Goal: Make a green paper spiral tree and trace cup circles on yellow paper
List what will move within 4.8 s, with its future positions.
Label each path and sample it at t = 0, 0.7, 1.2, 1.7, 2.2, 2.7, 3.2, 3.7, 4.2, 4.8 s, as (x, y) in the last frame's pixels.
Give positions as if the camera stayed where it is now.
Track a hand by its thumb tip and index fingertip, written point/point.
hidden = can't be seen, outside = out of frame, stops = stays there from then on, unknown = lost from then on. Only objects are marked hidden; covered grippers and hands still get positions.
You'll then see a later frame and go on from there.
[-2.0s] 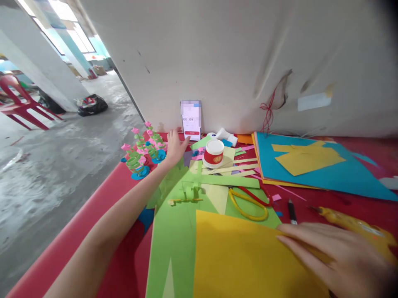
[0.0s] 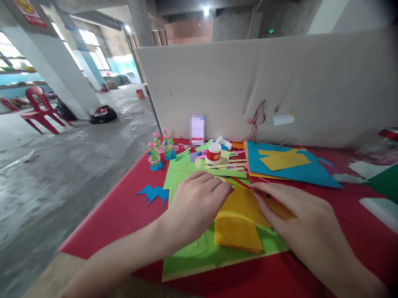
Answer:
large yellow paper sheet: (241, 205) (238, 210) (210, 232) (221, 236) (224, 236) (226, 237) (228, 237) (231, 232) (231, 240) (209, 231)
left hand: (226, 193)/(230, 193) (225, 203)/(226, 202) (199, 191)/(199, 194) (216, 198)/(220, 199) (207, 196)/(212, 198) (222, 200)/(226, 199) (213, 199)/(218, 201) (205, 191)/(209, 186) (220, 202)/(220, 204) (200, 197)/(202, 202)
right hand: (262, 195)/(252, 190) (259, 197)/(254, 198) (292, 191)/(283, 181) (229, 200)/(226, 206) (235, 199)/(233, 210) (235, 200)/(230, 204) (237, 200)/(231, 204) (242, 199)/(236, 201) (229, 202)/(224, 203) (271, 198)/(268, 196)

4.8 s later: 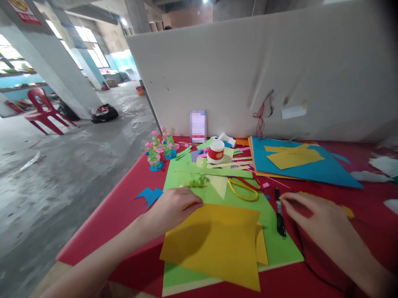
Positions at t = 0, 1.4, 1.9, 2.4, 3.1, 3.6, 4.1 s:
large yellow paper sheet: (213, 243) (235, 191) (234, 204) (244, 220) (242, 211) (246, 213) (228, 224)
left hand: (201, 204)/(204, 208) (176, 175)/(202, 184) (216, 208)/(215, 212) (195, 153)/(194, 157) (200, 126)/(193, 124) (201, 123)/(191, 118) (212, 212)/(211, 207)
right hand: (282, 203)/(279, 201) (267, 179)/(262, 179) (265, 191)/(263, 192) (269, 202)/(266, 203) (263, 204)/(262, 207) (269, 198)/(267, 203) (266, 210)/(261, 212)

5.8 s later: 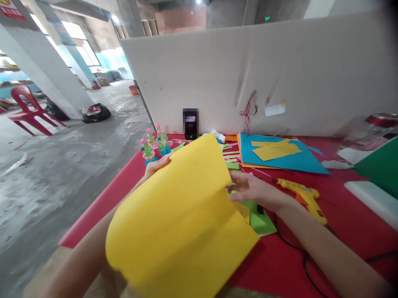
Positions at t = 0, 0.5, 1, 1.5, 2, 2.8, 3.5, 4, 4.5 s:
large yellow paper sheet: (183, 219) (191, 216) (232, 197) (241, 190) (238, 199) (237, 248) (234, 255) (231, 260) (240, 255)
left hand: (171, 154)/(191, 156) (187, 163)/(195, 158) (256, 224)/(262, 187) (239, 205)/(251, 189) (239, 202)/(237, 199) (203, 203)/(195, 208) (207, 193)/(208, 193) (219, 214)/(222, 217) (192, 194)/(195, 193)
right hand: (231, 199)/(218, 179) (243, 218)/(226, 195) (254, 211)/(243, 187) unknown

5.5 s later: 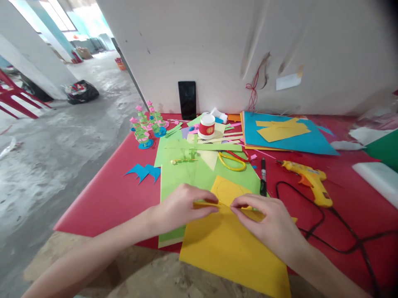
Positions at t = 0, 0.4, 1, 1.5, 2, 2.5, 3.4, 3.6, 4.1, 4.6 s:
large yellow paper sheet: (233, 247) (228, 246) (216, 237) (226, 250) (211, 242) (213, 242) (255, 217) (214, 190) (194, 207) (180, 202)
scissors with red and yellow handles: (231, 160) (231, 160) (231, 160) (231, 160) (231, 160) (231, 160) (231, 160) (231, 160) (228, 159) (242, 156)
left hand: (214, 206)/(217, 199) (213, 204)/(217, 207) (189, 199)/(194, 202) (208, 211)/(214, 213) (189, 205)/(194, 208) (186, 204)/(192, 203) (157, 187)/(160, 185) (177, 206)/(183, 186) (181, 200)/(188, 197) (169, 200)/(170, 191)
right hand: (238, 206)/(232, 209) (242, 205)/(236, 208) (266, 197)/(260, 193) (220, 208)/(216, 213) (265, 209)/(261, 213) (250, 217)/(245, 209) (281, 197)/(273, 196) (260, 175)/(257, 174) (229, 157)/(229, 150) (247, 163)/(238, 150)

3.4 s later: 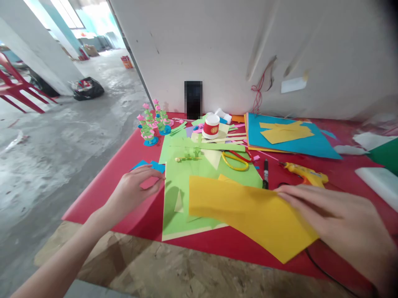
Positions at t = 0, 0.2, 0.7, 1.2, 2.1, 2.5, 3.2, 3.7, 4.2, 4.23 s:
large yellow paper sheet: (258, 214) (219, 187) (198, 202) (185, 197) (189, 129) (188, 129) (191, 130) (193, 133) (192, 129) (192, 128)
scissors with red and yellow handles: (234, 160) (234, 160) (231, 158) (246, 156) (282, 198) (279, 193) (280, 193) (282, 193) stops
left hand: (163, 182)/(166, 180) (183, 200)/(188, 182) (186, 195)/(192, 193) (176, 194)/(175, 187) (178, 135)/(181, 130) (178, 136)/(181, 130) (180, 137)/(183, 131) (184, 142)/(183, 131) (186, 148)/(181, 132) (186, 148)/(182, 133)
right hand: (284, 195)/(277, 194) (264, 173)/(261, 173) (233, 157)/(233, 149) (251, 162)/(242, 150) (281, 225)/(257, 203) (280, 215)/(252, 200) (279, 215)/(249, 199) (276, 211)/(251, 196) (271, 204)/(254, 199) (272, 203)/(255, 200)

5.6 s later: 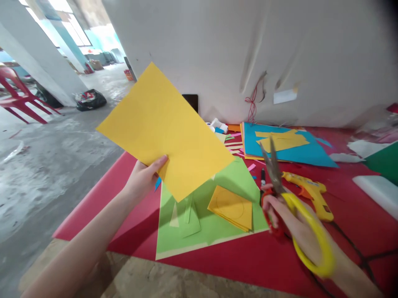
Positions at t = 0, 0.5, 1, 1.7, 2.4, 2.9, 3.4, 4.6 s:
large yellow paper sheet: (165, 132) (201, 172) (262, 208) (259, 202) (273, 214) (281, 230) (252, 205) (235, 202)
scissors with red and yellow handles: (285, 203) (262, 186) (240, 169) stops
left hand: (167, 156)/(165, 146) (189, 175)/(187, 163) (222, 271)/(224, 233) (228, 168)/(231, 167) (233, 202)/(229, 171) (260, 229)/(264, 208) (192, 175)/(192, 178) (187, 188)/(188, 184)

